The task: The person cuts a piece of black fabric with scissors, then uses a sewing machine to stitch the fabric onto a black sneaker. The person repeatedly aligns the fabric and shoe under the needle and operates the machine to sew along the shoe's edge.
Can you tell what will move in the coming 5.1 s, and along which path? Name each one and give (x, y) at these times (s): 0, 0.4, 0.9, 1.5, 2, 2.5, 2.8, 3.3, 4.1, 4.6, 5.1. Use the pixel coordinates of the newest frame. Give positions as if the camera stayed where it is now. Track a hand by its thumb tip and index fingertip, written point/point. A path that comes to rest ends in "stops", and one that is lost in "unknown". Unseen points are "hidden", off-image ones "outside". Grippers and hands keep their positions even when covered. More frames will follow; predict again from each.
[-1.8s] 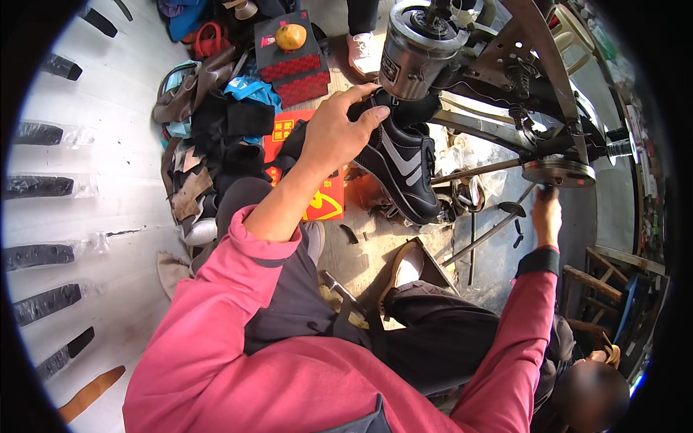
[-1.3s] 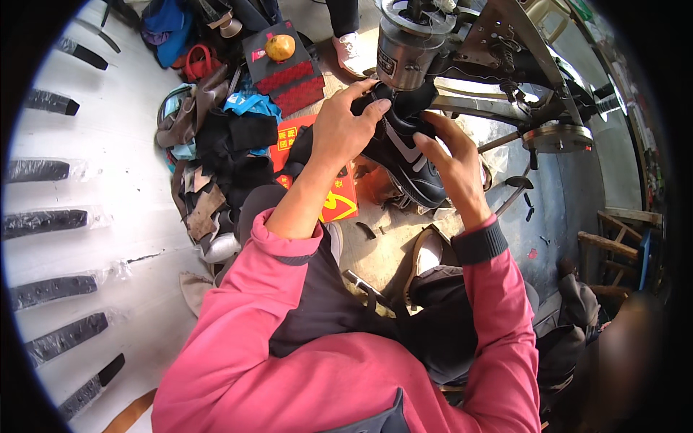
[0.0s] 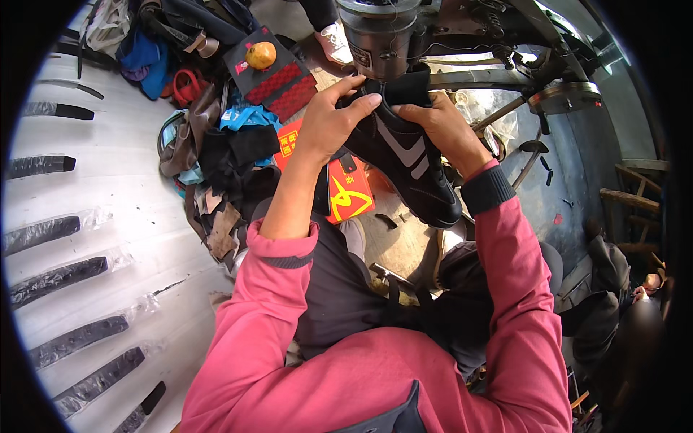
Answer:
black sneaker with grey stripes: (405, 154) (403, 153) (402, 154) (399, 149) (401, 146) (403, 131) (409, 132) stops
right hand: (396, 105)/(389, 106) (394, 107)/(391, 111) (393, 101)/(386, 100) (399, 111)/(393, 108) (399, 113)/(393, 112) (396, 113)/(399, 106) (449, 136)/(447, 108) (531, 115)/(535, 124) (535, 114)/(536, 119) (579, 108)/(580, 109) (584, 98)/(583, 96)

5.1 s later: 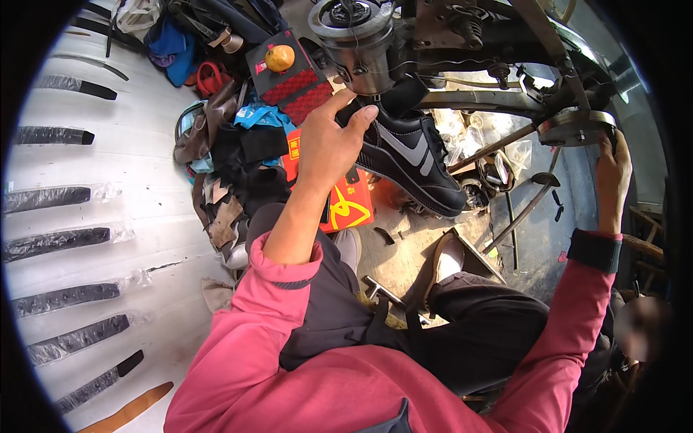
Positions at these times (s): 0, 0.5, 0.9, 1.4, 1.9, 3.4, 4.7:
right hand: (600, 132)/(600, 130) (570, 137)/(565, 136) (553, 149)/(555, 152) (575, 149)/(579, 150) (432, 133)/(433, 117) (393, 129)/(396, 130) (611, 136)/(612, 130)

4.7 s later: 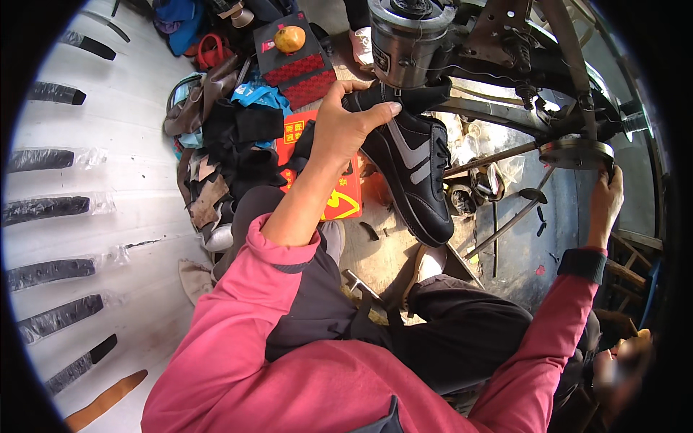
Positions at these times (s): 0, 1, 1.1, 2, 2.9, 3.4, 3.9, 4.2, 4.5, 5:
black sneaker with grey stripes: (410, 165) (409, 163) (409, 163) (406, 159) (417, 155) (395, 162) (390, 162) (384, 164) stops
left hand: (395, 107)/(371, 89) (392, 104)/(366, 86) (393, 103)/(365, 84) (392, 98)/(365, 79) (381, 110)/(355, 82) (380, 110)/(343, 83) (378, 104)/(346, 80) (379, 100)/(348, 74) (374, 99)/(344, 72) (374, 95)/(345, 72)
right hand: (605, 165)/(607, 160) (550, 163)/(549, 164) (561, 160)/(559, 157) (567, 169)/(571, 169) (536, 167)/(538, 168) (589, 160)/(585, 163) (555, 161)/(552, 165) (578, 167)/(577, 171) (575, 159)/(570, 165) (557, 161)/(553, 168)

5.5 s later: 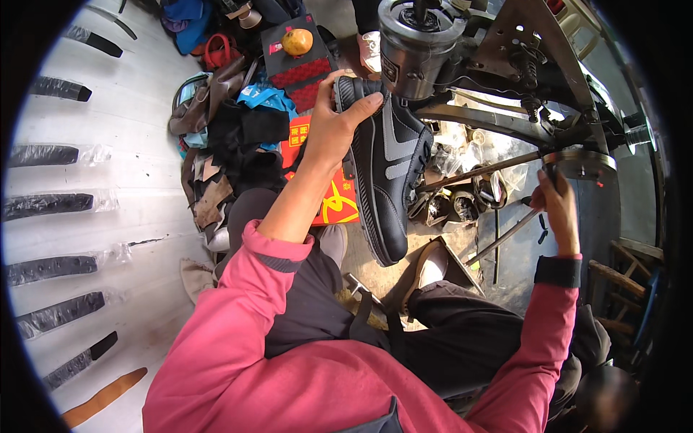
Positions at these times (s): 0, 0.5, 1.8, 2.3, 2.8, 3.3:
left hand: (378, 99)/(351, 73) (376, 96)/(351, 73) (375, 91)/(351, 73) (373, 88)/(352, 72) stops
right hand: (544, 175)/(540, 180) (541, 178)/(540, 178) (600, 172)/(594, 174) (584, 171)/(579, 173) (567, 171)/(563, 173) (542, 177)/(541, 180)

